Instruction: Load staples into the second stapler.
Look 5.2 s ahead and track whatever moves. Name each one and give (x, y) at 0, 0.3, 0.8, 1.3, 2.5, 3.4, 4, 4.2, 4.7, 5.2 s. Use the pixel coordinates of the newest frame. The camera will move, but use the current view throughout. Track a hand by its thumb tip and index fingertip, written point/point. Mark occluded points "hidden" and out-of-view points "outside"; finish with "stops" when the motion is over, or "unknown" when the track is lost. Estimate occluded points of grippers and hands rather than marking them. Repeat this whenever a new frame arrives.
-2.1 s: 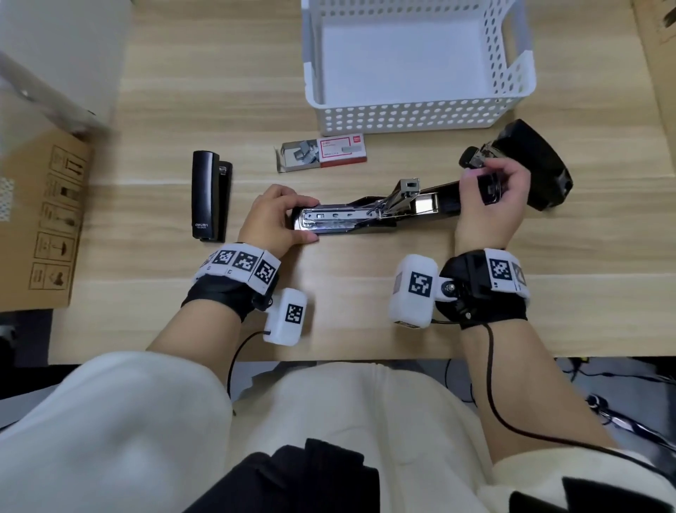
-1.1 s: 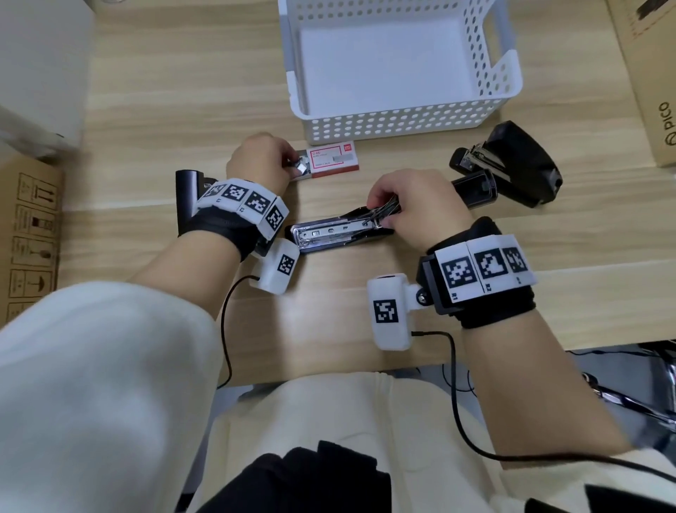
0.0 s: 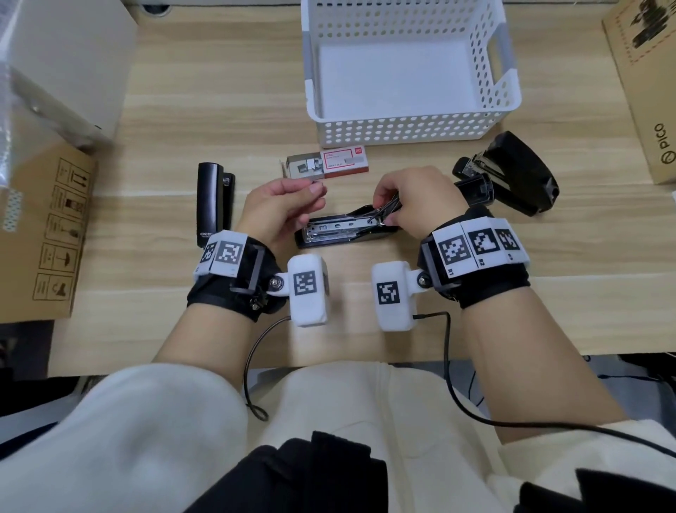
short silver staple strip: (316, 183) (315, 193) (307, 197) (322, 221) (318, 223) hidden hidden hidden hidden hidden
short silver staple strip: hidden hidden hidden hidden hidden hidden hidden hidden (306, 179) (290, 186)
left hand: (318, 188)/(310, 182) (318, 197)/(303, 191) (310, 206)/(302, 184) (331, 226)/(326, 201) (335, 230)/(325, 208) (301, 167)/(300, 164) (298, 159)/(294, 164) (302, 145)/(303, 158) (298, 176)/(292, 176) (288, 176)/(287, 176)

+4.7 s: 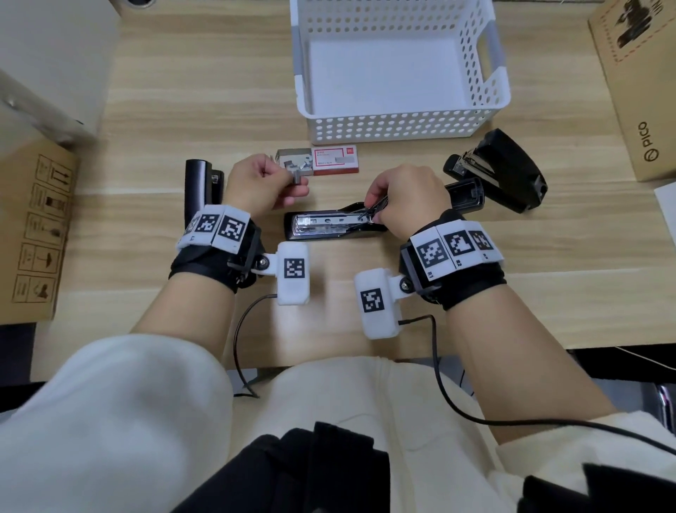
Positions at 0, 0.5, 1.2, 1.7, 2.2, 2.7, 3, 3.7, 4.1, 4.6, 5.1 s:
short silver staple strip: (297, 177) (280, 183) (292, 186) (301, 182) (298, 182) (314, 208) (320, 217) (317, 219) (317, 219) (319, 219) (331, 218)
left hand: (289, 174)/(282, 173) (278, 173)/(277, 173) (290, 179)/(292, 177) (298, 182)/(307, 179) (303, 190)/(307, 170) (320, 211)/(320, 189) (325, 220)/(326, 203) (324, 224)/(323, 207) (325, 224)/(318, 212) (327, 218)/(310, 218) (337, 218)/(323, 219)

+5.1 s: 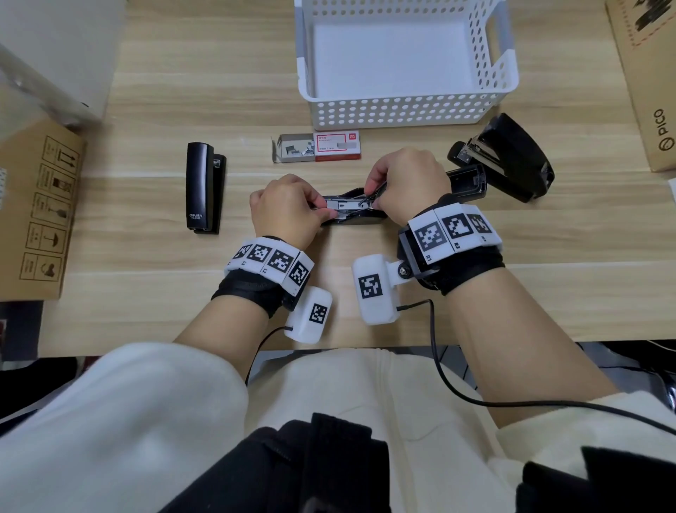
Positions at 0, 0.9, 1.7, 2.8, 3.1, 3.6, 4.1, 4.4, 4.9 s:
short silver staple strip: (331, 204) (320, 166) (324, 189) (321, 206) (314, 204) (320, 204) hidden hidden hidden
left hand: (337, 204)/(323, 205) (322, 166)/(324, 154) (331, 193)/(328, 176) (323, 217)/(327, 191) (310, 194)/(308, 186) (314, 202)/(319, 192) (331, 203)/(329, 192) (316, 169)/(312, 163) (293, 145)/(294, 146)
right hand: (381, 198)/(362, 193) (381, 196)/(360, 191) (384, 196)/(355, 174) (383, 197)/(357, 177) stops

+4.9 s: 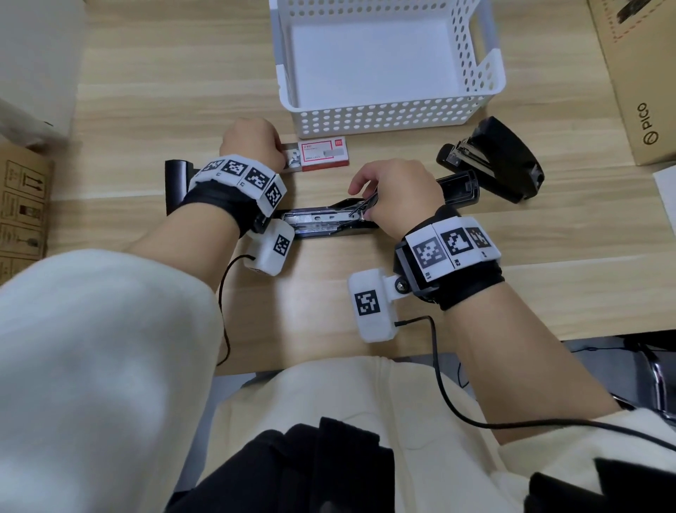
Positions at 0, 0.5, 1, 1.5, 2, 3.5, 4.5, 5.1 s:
short silver staple strip: hidden (297, 168) (316, 185) (324, 184) (347, 181) (318, 216) (315, 218) hidden
left hand: (277, 155)/(278, 155) (291, 148)/(304, 145) (310, 174)/(317, 174) (314, 181)/(318, 170) (343, 176)/(347, 164) (321, 216)/(324, 206) (312, 228)/(317, 210) (278, 155)/(285, 148)

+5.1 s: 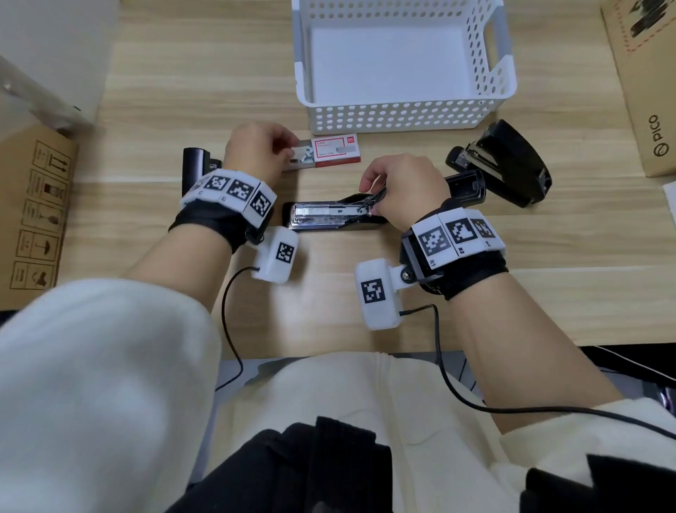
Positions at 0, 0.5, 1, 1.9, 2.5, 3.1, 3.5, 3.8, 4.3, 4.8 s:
short silver staple strip: hidden hidden hidden (323, 187) (322, 183) (330, 195) (328, 196) (335, 202) (340, 210) (340, 210)
left hand: (291, 149)/(298, 142) (296, 157)/(306, 149) (290, 161)/(299, 149) (336, 169)/(352, 156) (327, 191)/(343, 176) (322, 199)/(334, 184) (333, 203)/(335, 188) (344, 213)/(341, 182) (345, 217)/(347, 189) (342, 217)/(341, 190)

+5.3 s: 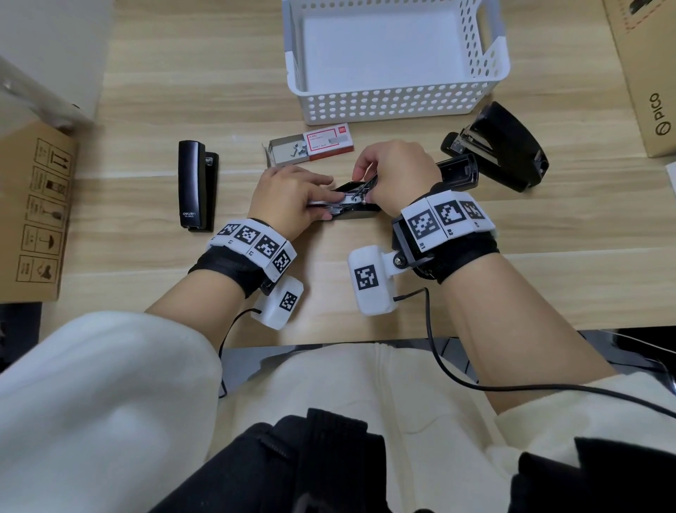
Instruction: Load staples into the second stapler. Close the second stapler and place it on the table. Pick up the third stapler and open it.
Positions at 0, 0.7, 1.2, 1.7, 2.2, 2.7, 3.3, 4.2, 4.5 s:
large gray-topped stapler: (359, 199) (356, 200) (372, 198) (343, 193) (319, 194) (247, 187) (209, 156) (228, 156) (228, 156)
chunky black stapler: (502, 147) (502, 147) (502, 147) (502, 147) (502, 147) (502, 147) (502, 147) (493, 147) (462, 165)
slim black stapler: (196, 185) (196, 185) (196, 185) (196, 185) (196, 185) (176, 171) (177, 174) (190, 166) (190, 166)
left hand: (334, 214)/(340, 190) (322, 207)/(332, 195) (312, 206)/(312, 184) (310, 207)/(305, 172) (245, 196)/(242, 145) (196, 199)/(153, 146) (198, 191)/(158, 145) (467, 166)/(472, 133) (443, 172)/(434, 169)
right hand: (375, 189)/(353, 181) (375, 191)/(354, 178) (415, 200)/(423, 156) (349, 192)/(347, 138) (358, 218)/(341, 179) (276, 220)/(277, 186) (191, 197)/(226, 161) (491, 176)/(516, 136) (468, 184)/(474, 159)

